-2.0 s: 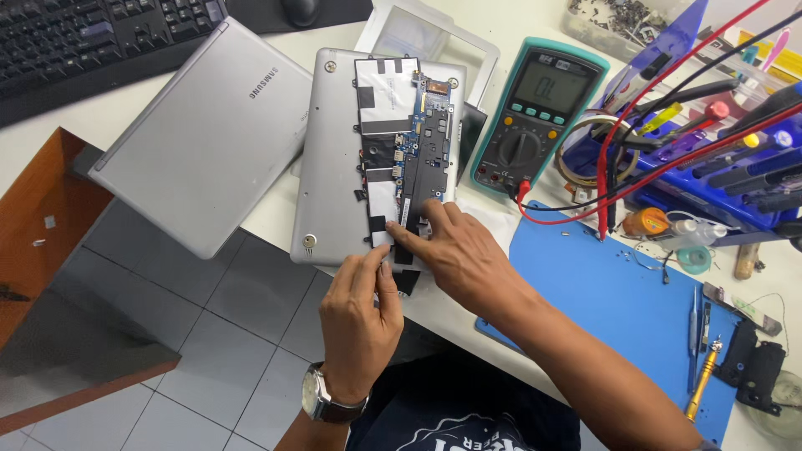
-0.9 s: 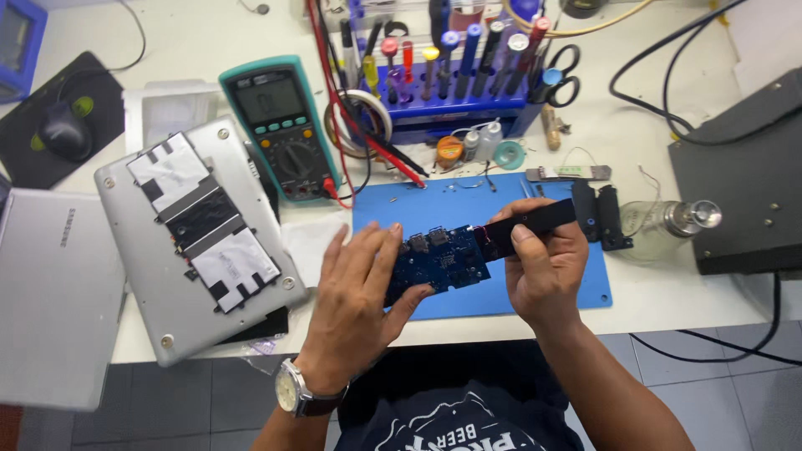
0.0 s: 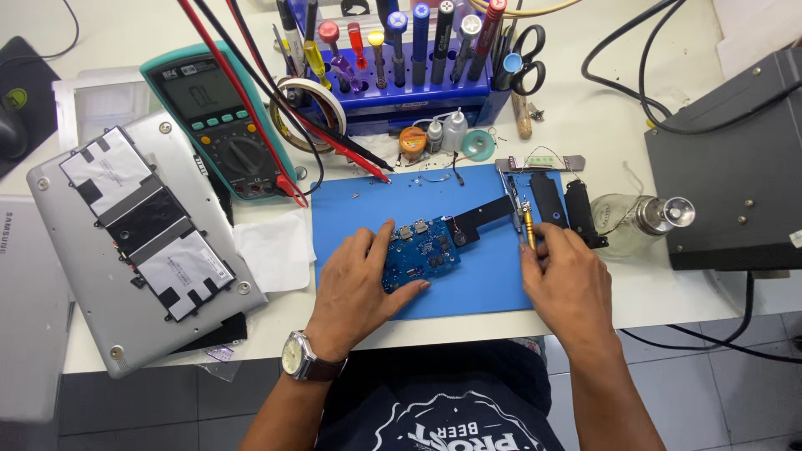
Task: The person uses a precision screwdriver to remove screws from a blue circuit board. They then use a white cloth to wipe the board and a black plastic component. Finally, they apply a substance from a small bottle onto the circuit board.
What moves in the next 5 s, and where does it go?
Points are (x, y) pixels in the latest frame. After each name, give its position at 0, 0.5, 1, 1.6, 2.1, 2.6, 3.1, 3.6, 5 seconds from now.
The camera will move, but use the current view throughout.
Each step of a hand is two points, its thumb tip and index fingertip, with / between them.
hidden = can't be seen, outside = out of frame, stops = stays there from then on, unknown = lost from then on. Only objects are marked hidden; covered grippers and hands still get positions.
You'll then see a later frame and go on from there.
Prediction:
blue circuit board with black strip: (414, 253) (421, 261) (403, 269) (412, 255) (426, 257) (427, 258) (427, 259) (428, 260) (430, 267)
gold precision screwdriver: (530, 233) (530, 247) (514, 230) (502, 240) (477, 241) (469, 246) (476, 250) (475, 253) (448, 253)
left hand: (423, 281)/(391, 221) (427, 293)/(406, 228) (396, 300)/(386, 235) (417, 286)/(406, 220) (441, 281)/(426, 226) (441, 280)/(426, 227) (440, 282)/(425, 229) (441, 281)/(426, 228) (447, 293)/(438, 228)
right hand: (527, 248)/(534, 231) (530, 251)/(523, 232) (529, 240)/(516, 236) (504, 245)/(502, 236) (474, 241)/(492, 201) (465, 246)/(479, 211) (476, 248)/(493, 216) (477, 249)/(495, 221) (450, 265)/(441, 229)

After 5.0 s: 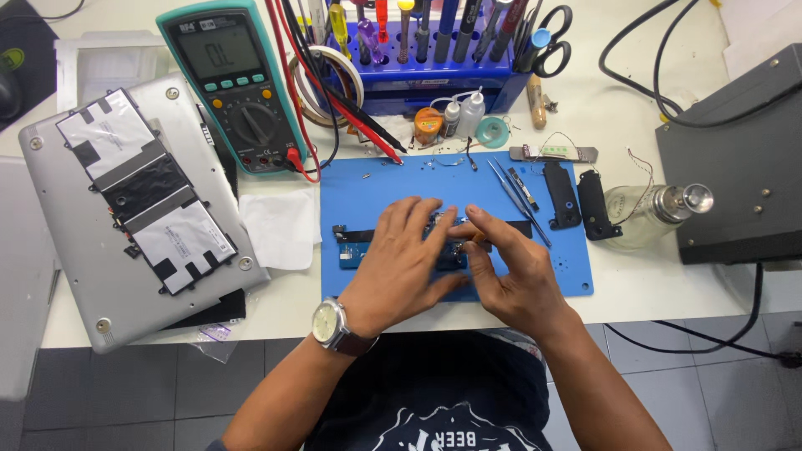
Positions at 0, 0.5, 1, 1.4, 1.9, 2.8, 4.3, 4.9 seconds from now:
blue circuit board with black strip: (444, 252) (354, 252) stops
left hand: (460, 279)/(454, 211) (464, 262)/(463, 238) (461, 257)/(460, 245) (462, 249)/(449, 254) (472, 252)/(462, 244) (471, 260)/(466, 242) (472, 261)/(478, 219) (470, 266)/(476, 225)
right hand: (469, 245)/(465, 203) (468, 248)/(471, 215) (459, 246)/(454, 217) (452, 248)/(452, 220) (473, 234)/(474, 212) (466, 241)/(474, 217) (473, 238)/(490, 213) (474, 238)/(488, 212)

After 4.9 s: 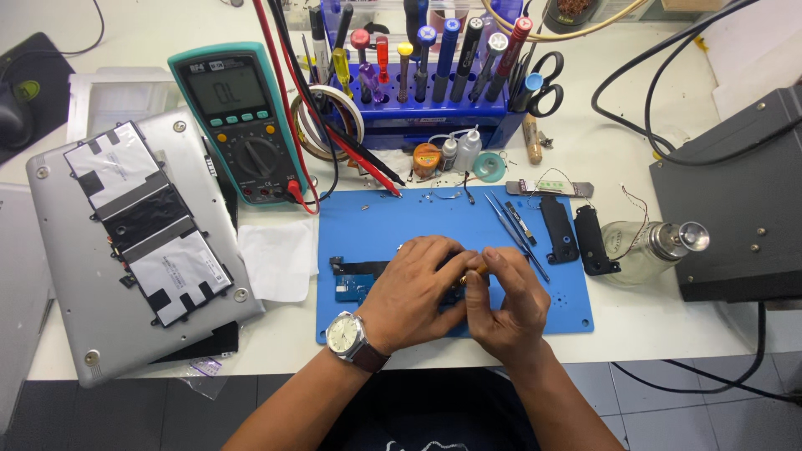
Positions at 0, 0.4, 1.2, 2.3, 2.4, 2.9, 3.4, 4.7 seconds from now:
blue circuit board with black strip: (356, 282) (356, 281) (445, 274) (433, 281) (434, 280) (450, 280) (417, 272) (412, 278)
gold precision screwdriver: (476, 269) (475, 269) (476, 265) (522, 249) (524, 251) (526, 251) (487, 163) (463, 219)
left hand: (469, 301)/(474, 258) (468, 296)/(475, 254) (426, 262)/(455, 224) (459, 271)/(459, 267) (458, 272)/(458, 267) (455, 266)/(451, 268) (398, 196)/(393, 198) (399, 306)/(387, 261)
right hand: (472, 273)/(485, 248) (470, 274)/(479, 252) (470, 274)/(487, 245) (523, 248)/(580, 216) (524, 251)/(582, 219) (529, 250)/(586, 218) (482, 162)/(531, 115) (455, 220)/(483, 176)

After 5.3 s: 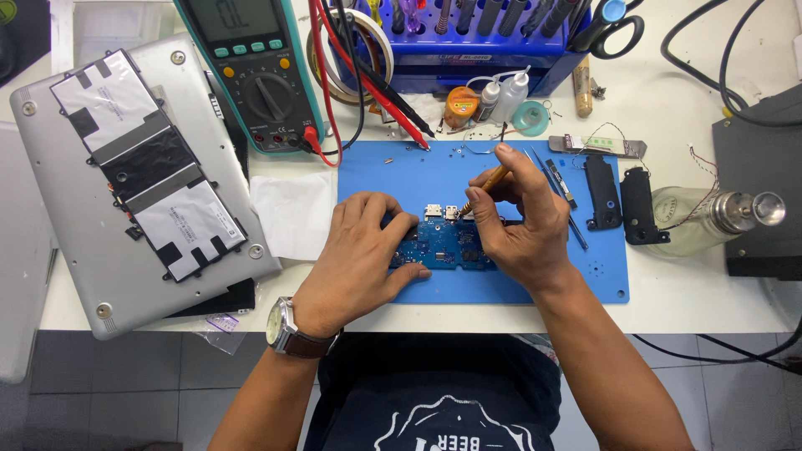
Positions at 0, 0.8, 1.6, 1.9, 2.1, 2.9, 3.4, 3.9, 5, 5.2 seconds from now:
blue circuit board with black strip: (436, 242) (446, 236) (447, 235) (448, 239) (454, 246) (453, 238) (449, 231) (445, 229) (446, 225) (450, 225)
gold precision screwdriver: (485, 187) (468, 206) (470, 203) (471, 204) (471, 199) (474, 202) (469, 200) (479, 199) (481, 198) (487, 197)
left hand: (425, 270)/(414, 226) (476, 231)/(459, 196) (477, 227)/(466, 214) (471, 218)/(465, 212) (472, 223)/(461, 213) (480, 234)/(463, 214) (472, 235)/(446, 213) (469, 225)/(449, 217) (470, 212)/(462, 214) (479, 210)/(462, 215)
right hand: (475, 191)/(500, 144) (462, 210)/(469, 179) (467, 207)/(474, 175) (472, 203)/(474, 176) (479, 202)/(479, 175) (478, 202)/(480, 173) (470, 203)/(476, 168) (467, 199)/(484, 159) (468, 202)/(483, 165) (473, 198)/(487, 159)

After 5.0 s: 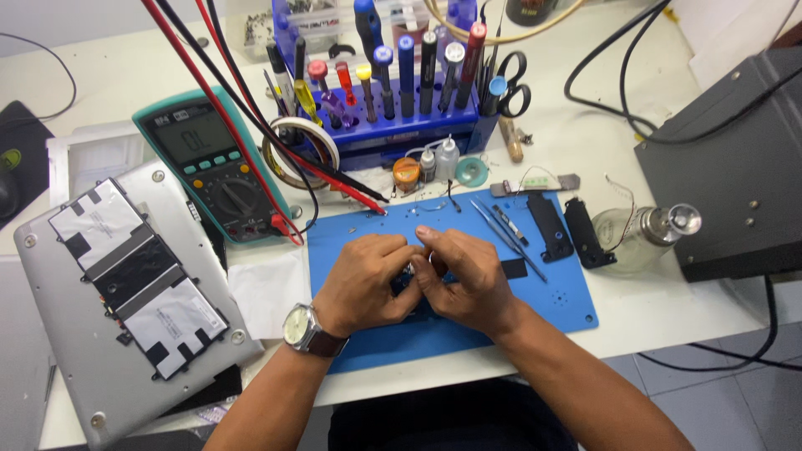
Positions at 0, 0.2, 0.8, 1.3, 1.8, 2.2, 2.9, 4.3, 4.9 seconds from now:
blue circuit board with black strip: (403, 283) (406, 283) (403, 289) (413, 297) (404, 303) stops
left hand: (420, 269)/(415, 271) (426, 267)/(414, 273) (423, 278)/(420, 261) (397, 274)/(411, 261) (399, 248)/(407, 244) (404, 250)/(409, 237) (397, 244)/(398, 243) (405, 249)/(399, 249) (406, 251)/(397, 255)
right hand: (415, 261)/(416, 228) (416, 257)/(417, 223) (417, 253)/(415, 221) (416, 255)/(415, 218) (416, 263)/(405, 237) (416, 264)/(407, 237) (408, 270)/(401, 235) (411, 263)/(413, 221) (410, 265)/(409, 224)

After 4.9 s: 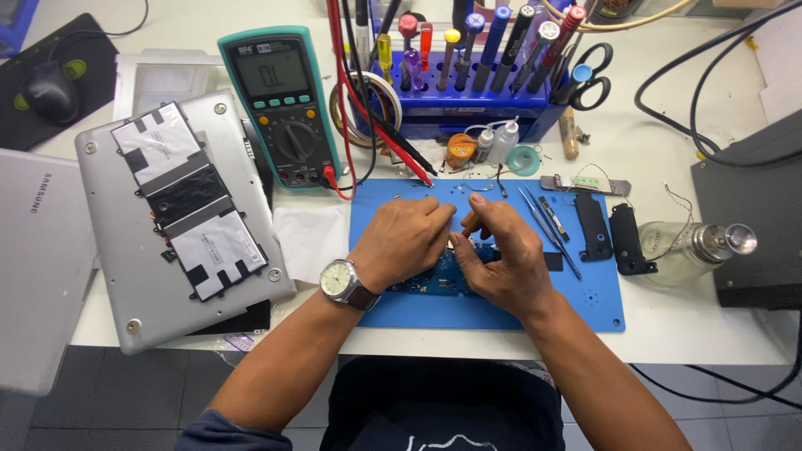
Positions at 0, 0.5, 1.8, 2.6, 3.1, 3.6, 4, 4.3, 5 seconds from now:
blue circuit board with black strip: (439, 273) (444, 273) (438, 270) (438, 270) (436, 273) (458, 276) (462, 282) (451, 282) (437, 285)
gold precision screwdriver: (467, 224) (496, 215) (515, 195) (498, 205) (500, 218) (510, 211) (503, 215) (470, 238) (435, 259)
left hand: (453, 222)/(441, 225) (446, 214)/(441, 211) (435, 195)/(434, 196) (426, 193)/(420, 197) (446, 238)/(422, 239) (458, 245)/(448, 243) (412, 233)/(407, 237) (417, 265)/(414, 241) (416, 260)/(413, 238)
right hand: (458, 235)/(471, 192) (486, 224)/(522, 174) (503, 200)/(557, 160) (489, 211)/(533, 168) (496, 217)/(538, 174) (501, 211)/(545, 170) (495, 214)/(534, 170) (464, 238)/(491, 193) (431, 264)/(441, 227)

